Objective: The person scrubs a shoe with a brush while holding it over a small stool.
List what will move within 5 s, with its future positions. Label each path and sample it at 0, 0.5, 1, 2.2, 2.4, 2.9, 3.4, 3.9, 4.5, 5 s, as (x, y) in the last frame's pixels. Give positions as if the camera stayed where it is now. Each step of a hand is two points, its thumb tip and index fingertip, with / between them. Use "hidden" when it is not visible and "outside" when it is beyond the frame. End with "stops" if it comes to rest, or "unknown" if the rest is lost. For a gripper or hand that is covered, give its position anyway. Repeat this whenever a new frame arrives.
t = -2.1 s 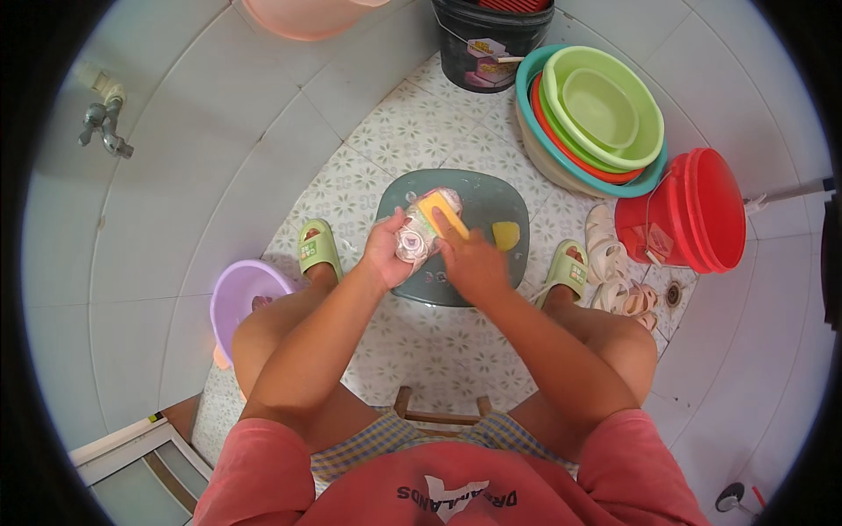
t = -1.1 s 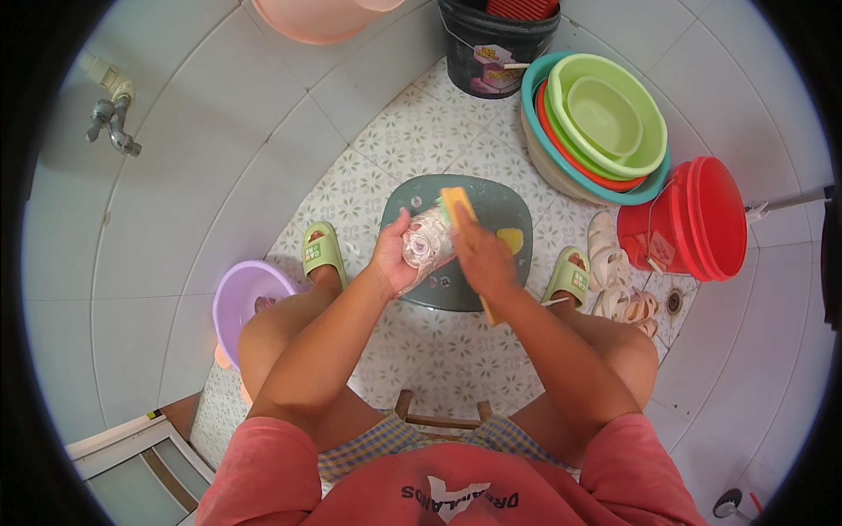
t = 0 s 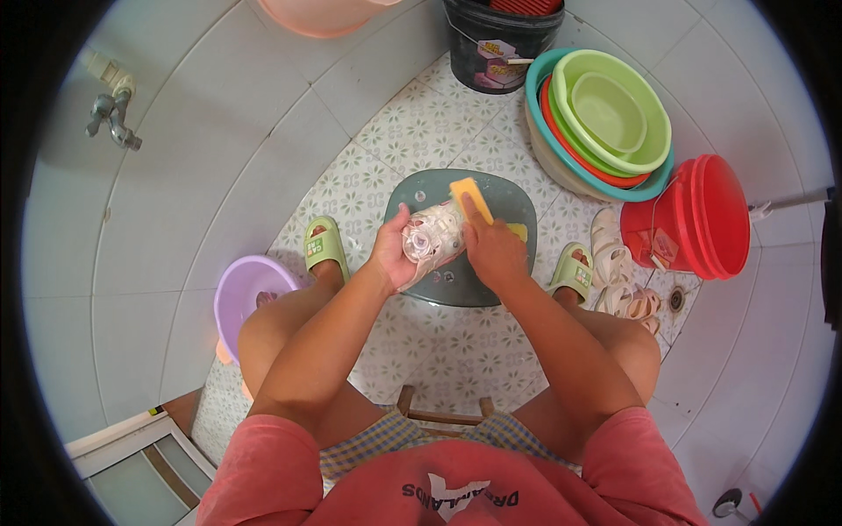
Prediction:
pink and white shoe: (429, 237) (426, 239) (427, 239) (430, 250) (427, 252) (424, 255) (426, 252) (431, 255) (424, 251) (429, 247)
yellow scrub brush: (478, 216) (469, 237) (464, 230) (485, 255) (475, 268) (473, 271) (472, 256) (489, 246) (482, 272) (492, 241)
left hand: (404, 201)/(446, 211) (407, 200)/(444, 210) (405, 203)/(443, 210) (430, 240)/(440, 240) (431, 246)/(444, 237) (430, 254)/(447, 238) (429, 250)/(444, 239) (440, 242)/(457, 237) (444, 245)/(452, 237) (442, 246)/(448, 239)
right hand: (464, 233)/(466, 199) (457, 249)/(457, 213) (455, 248)/(455, 213) (473, 259)/(479, 229) (460, 286)/(469, 254) (460, 282)/(471, 251) (460, 262)/(471, 236) (480, 238)/(490, 220) (474, 275)/(486, 249) (482, 245)/(494, 226)

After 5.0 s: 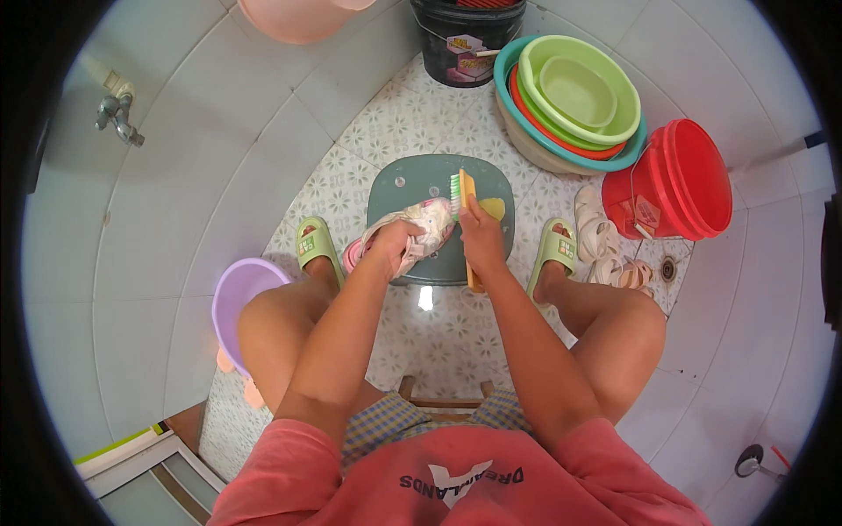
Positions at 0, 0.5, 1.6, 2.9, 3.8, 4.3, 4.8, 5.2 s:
yellow scrub brush: (470, 217) (461, 203) (462, 251) (480, 230) (479, 224) (479, 239) (476, 204) (455, 234)
right hand: (460, 220)/(470, 203) (454, 209)/(461, 189) (458, 271)/(464, 242) (473, 230)/(474, 219) (471, 218)/(471, 208) (472, 227)/(471, 216) (463, 204)/(472, 176) (446, 237)/(456, 212)

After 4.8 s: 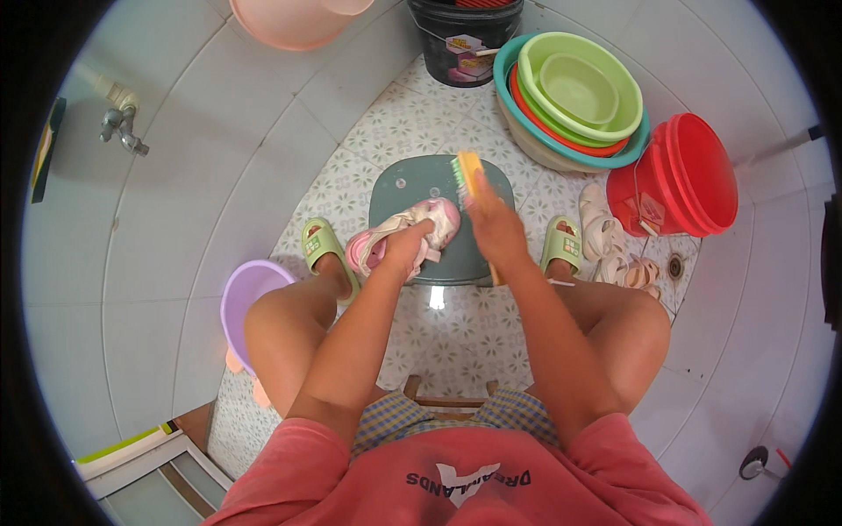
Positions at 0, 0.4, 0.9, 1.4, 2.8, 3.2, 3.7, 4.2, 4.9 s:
pink and white shoe: (407, 229) (402, 229) (403, 231) (404, 232) (404, 236) (401, 243) (403, 243) (407, 240) (400, 247)
yellow scrub brush: (479, 204) (459, 234) (453, 208) (463, 250) (455, 214) (457, 245) (455, 229) (461, 212) (458, 255)
left hand: (427, 224)/(427, 219) (426, 223)/(428, 221) (428, 221)/(431, 222) (427, 220)/(428, 218) (431, 230)/(434, 229) (430, 237)/(433, 236) stops
right hand: (466, 204)/(475, 176) (449, 237)/(460, 212) (446, 214)/(455, 192) (453, 268)/(469, 242) (454, 239)/(454, 210) (454, 269)/(451, 240) (452, 253)/(450, 224) (451, 226)/(453, 199) (453, 268)/(456, 242)

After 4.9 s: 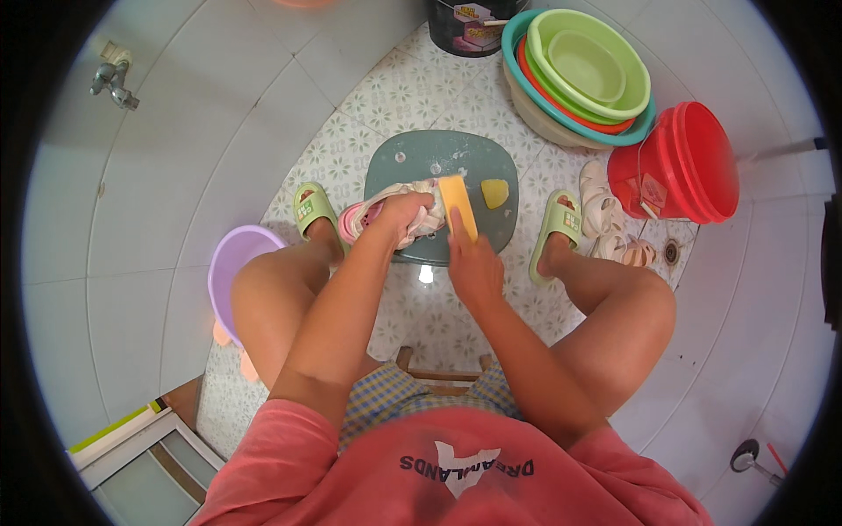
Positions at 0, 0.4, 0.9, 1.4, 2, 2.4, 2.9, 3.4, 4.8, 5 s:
pink and white shoe: (399, 212) (404, 210) (404, 211) (405, 213) (411, 208) (410, 210) (407, 210) (417, 209) (412, 210) (418, 212)
yellow scrub brush: (460, 221) (472, 227) (466, 226) (470, 236) (474, 198) (473, 203) (454, 202) (467, 206) (439, 219) (454, 187)
left hand: (433, 202)/(434, 202) (430, 201)/(434, 202) (430, 203)/(436, 205) (422, 206)/(428, 207) (428, 208)/(436, 209) (432, 209)/(442, 204) (411, 173)/(437, 180) (433, 179)/(445, 184) (390, 175)/(429, 181) (393, 178)/(428, 185)
right hand: (455, 234)/(459, 207) (466, 244)/(474, 213) (458, 242)/(466, 215) (464, 241)/(468, 217) (469, 192)/(468, 179) (468, 195)/(464, 178) (452, 227)/(453, 190) (458, 218)/(458, 183) (438, 237)/(440, 204) (444, 207)/(449, 178)

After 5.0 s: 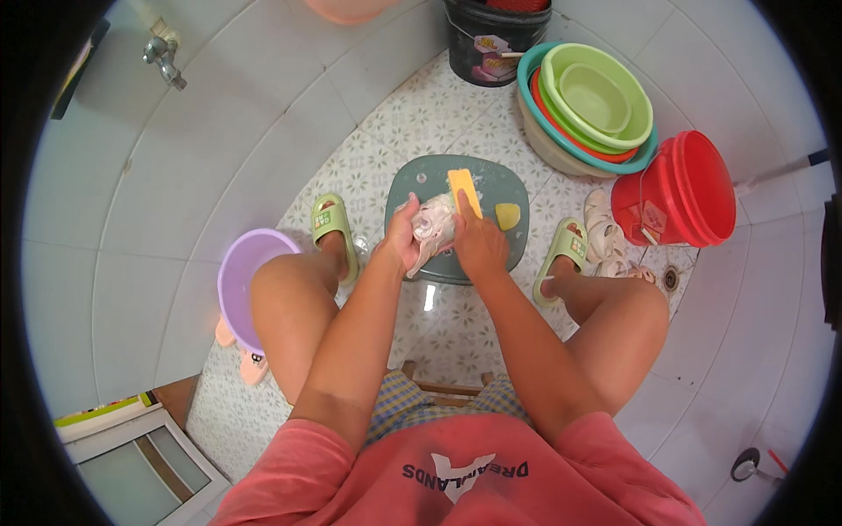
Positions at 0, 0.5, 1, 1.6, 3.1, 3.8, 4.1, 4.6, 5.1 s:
yellow scrub brush: (467, 205) (458, 209) (474, 203) (451, 239) (467, 226) (465, 219) (459, 244) (459, 231) (461, 239)
left hand: (410, 194)/(442, 203) (408, 191)/(445, 201) (410, 196)/(447, 204) (401, 197)/(446, 201) (414, 197)/(444, 200) (411, 192)/(454, 200) stops
right hand: (457, 223)/(462, 196) (452, 223)/(458, 195) (461, 222)/(465, 193) (444, 254)/(451, 222) (452, 240)/(463, 207) (455, 232)/(464, 202) (452, 253)/(460, 220) (451, 248)/(453, 217) (461, 257)/(463, 227)

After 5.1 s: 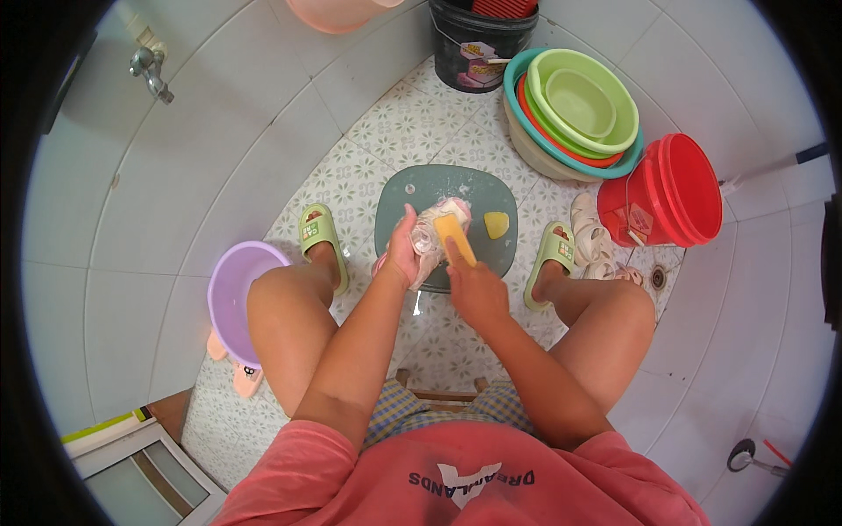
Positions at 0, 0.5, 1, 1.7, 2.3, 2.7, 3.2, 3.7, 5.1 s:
yellow scrub brush: (457, 247) (478, 231) (462, 223) (465, 240) (470, 251) (470, 249) (469, 249) (469, 249) (462, 224)
left hand: (407, 204)/(448, 210) (408, 201)/(448, 210) (406, 202)/(446, 211) (411, 199)/(457, 209) (425, 223)/(433, 222) (422, 224)/(432, 218) (425, 222)/(433, 218) (423, 219)/(434, 217) (416, 216)/(427, 215)
right hand: (457, 265)/(458, 235) (465, 251)/(468, 222) (453, 245)/(456, 216) (452, 263)/(453, 230) (458, 268)/(468, 227) (459, 268)/(467, 227) (457, 267)/(468, 225) (457, 266)/(468, 226) (454, 239)/(460, 211)

